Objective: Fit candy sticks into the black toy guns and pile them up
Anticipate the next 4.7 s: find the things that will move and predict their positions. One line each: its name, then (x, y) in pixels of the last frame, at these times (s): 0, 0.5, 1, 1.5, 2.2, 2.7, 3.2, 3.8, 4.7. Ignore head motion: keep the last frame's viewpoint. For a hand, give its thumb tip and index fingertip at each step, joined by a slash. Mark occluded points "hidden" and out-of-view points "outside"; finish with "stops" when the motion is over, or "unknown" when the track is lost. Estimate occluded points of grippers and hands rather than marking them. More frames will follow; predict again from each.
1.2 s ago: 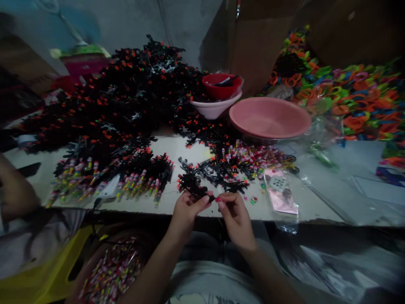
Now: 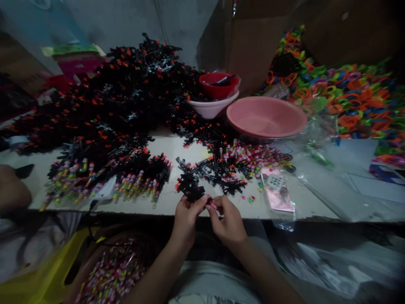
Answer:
black toy gun: (193, 193) (120, 163) hidden hidden hidden hidden hidden hidden hidden
black toy gun: hidden (184, 180) (183, 182) (202, 193) (188, 201) (188, 200) (167, 187) hidden hidden
black toy gun: hidden hidden hidden hidden hidden hidden hidden (186, 180) (190, 191)
candy stick: hidden hidden (232, 190) (226, 199) (214, 203) (210, 204) (191, 194) hidden hidden
candy stick: hidden hidden hidden hidden hidden hidden hidden (245, 162) (211, 201)
left hand: (206, 196)/(203, 191) (124, 166)/(120, 159) (185, 189)/(182, 177) (197, 204)/(198, 200) (206, 204)/(202, 199) (204, 200)/(203, 197) (181, 186)/(181, 186) (168, 180)/(168, 170) (199, 196)/(192, 186)
right hand: (210, 206)/(211, 206) (236, 176)/(239, 178) (231, 189)/(232, 188) (215, 197)/(215, 201) (215, 207)/(213, 204) (208, 206)/(210, 206) (208, 188)/(211, 179) (237, 164)/(241, 163) (209, 202)/(208, 200)

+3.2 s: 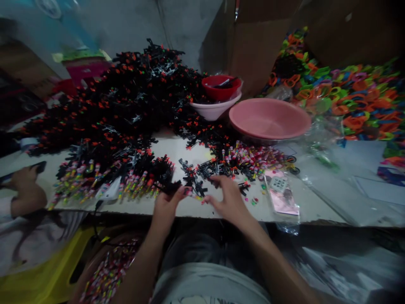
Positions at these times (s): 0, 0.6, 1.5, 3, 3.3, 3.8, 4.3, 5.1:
black toy gun: hidden (189, 181) (193, 191) (122, 161) hidden hidden hidden hidden
black toy gun: hidden (198, 192) (198, 192) (198, 192) (198, 192) (194, 192) (205, 202) (198, 195)
candy stick: hidden (248, 163) (213, 202) hidden hidden hidden hidden hidden
candy stick: hidden hidden hidden hidden hidden (244, 166) (229, 197) (213, 209)
left hand: (184, 187)/(184, 186) (171, 181)/(171, 171) (202, 197)/(194, 187) (128, 164)/(120, 154) (182, 182)/(179, 173) (199, 197)/(191, 175) (211, 205)/(197, 186) (201, 196)/(206, 189)
right hand: (210, 189)/(213, 180) (240, 166)/(243, 164) (212, 203)/(211, 201) (237, 168)/(233, 164) (242, 158)/(242, 154) (238, 167)/(241, 167) (220, 196)/(227, 199) (215, 209)/(212, 208)

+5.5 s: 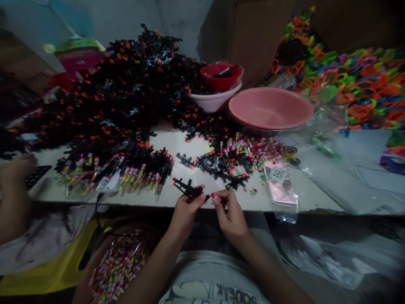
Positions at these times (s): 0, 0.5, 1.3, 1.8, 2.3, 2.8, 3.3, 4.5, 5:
black toy gun: (189, 190) (192, 193) (159, 171) hidden hidden hidden hidden hidden hidden
black toy gun: (236, 181) (236, 181) (236, 181) (236, 181) (236, 181) (236, 181) (234, 179) (197, 185) (198, 194)
candy stick: hidden hidden hidden hidden hidden hidden hidden (246, 173) (224, 197)
left hand: (204, 194)/(202, 187) (209, 194)/(204, 188) (175, 179)/(170, 176) unknown
right hand: (216, 199)/(215, 197) (213, 205)/(213, 201) (297, 200)/(291, 194) (297, 203)/(295, 194) (300, 199)/(296, 191) (295, 183)/(286, 179) (302, 186)/(290, 184) (245, 172)/(247, 170) (229, 203)/(226, 196)

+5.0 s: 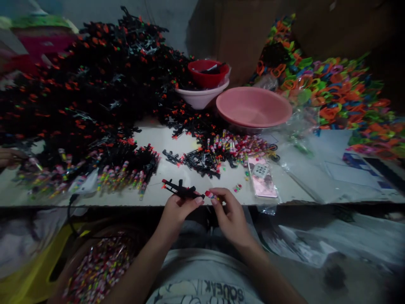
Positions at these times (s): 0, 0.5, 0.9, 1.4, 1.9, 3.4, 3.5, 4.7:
black toy gun: (184, 192) (180, 196) (185, 199) (108, 169) hidden hidden hidden hidden
black toy gun: (172, 158) (172, 158) (172, 158) (172, 158) (170, 156) (179, 186) (179, 186) (178, 191)
candy stick: (209, 194) (205, 201) (205, 206) hidden hidden hidden hidden hidden
candy stick: hidden hidden hidden hidden hidden (224, 167) (213, 185) (199, 201)
left hand: (201, 198)/(199, 195) (199, 202)/(193, 198) (202, 201)/(204, 198) (120, 168)/(114, 168) (169, 172)/(174, 158) (189, 191)/(185, 187) (190, 189)/(186, 186) (194, 197)/(186, 192)
right hand: (214, 199)/(211, 193) (206, 206)/(203, 204) (202, 208)/(204, 209) (231, 191)/(232, 195) (227, 163)/(226, 154) (222, 167)/(222, 161) (214, 183)/(212, 180) (201, 201)/(199, 201)

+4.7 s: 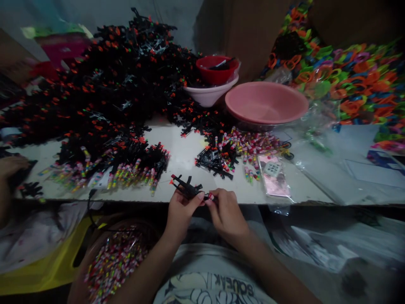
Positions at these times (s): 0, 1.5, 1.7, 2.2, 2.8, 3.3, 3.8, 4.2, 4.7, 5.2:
black toy gun: hidden (209, 166) (209, 176) (206, 184) (211, 187) (197, 176) (196, 185) (195, 189) (194, 196) (139, 160)
candy stick: hidden (248, 177) (243, 179) (221, 194) (218, 195) (212, 195) (216, 195) (216, 198) (216, 203) hidden
left hand: (205, 193)/(197, 189) (202, 168)/(208, 160) (198, 177)/(209, 170) (198, 189)/(201, 172) (212, 196)/(212, 190) (207, 190)/(203, 184) (210, 194)/(205, 188) (211, 197)/(205, 191) (210, 200)/(208, 195) (148, 164)/(145, 160)
right hand: (212, 198)/(209, 198) (248, 183)/(248, 181) (242, 182)/(241, 179) (211, 194)/(214, 203) (215, 202)/(216, 193) (214, 198)/(211, 195) (217, 197)/(215, 195) (218, 201)/(215, 200) (213, 205)/(214, 206) (210, 196)/(213, 179)

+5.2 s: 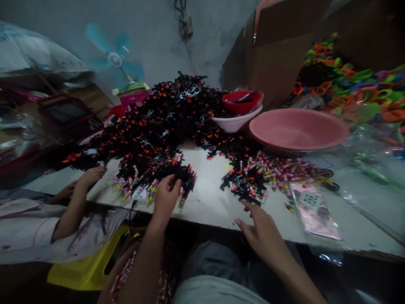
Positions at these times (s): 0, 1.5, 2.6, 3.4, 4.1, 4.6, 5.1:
black toy gun: hidden (240, 191) (240, 191) (239, 196) (235, 207) (243, 204) (229, 207)
candy stick: hidden hidden hidden hidden (261, 208) (264, 221) (249, 220)
left hand: (182, 181)/(179, 178) (235, 200)/(224, 172) (234, 203)/(230, 184) (231, 203)/(232, 196) (228, 215)/(229, 203) (235, 218)/(235, 215) (238, 218)/(232, 209)
right hand: (237, 219)/(240, 202) (263, 166)/(263, 164) (274, 173)/(266, 170) (288, 180)/(282, 175) (259, 213)/(257, 207) (252, 217)/(250, 217) (251, 222)/(249, 219)

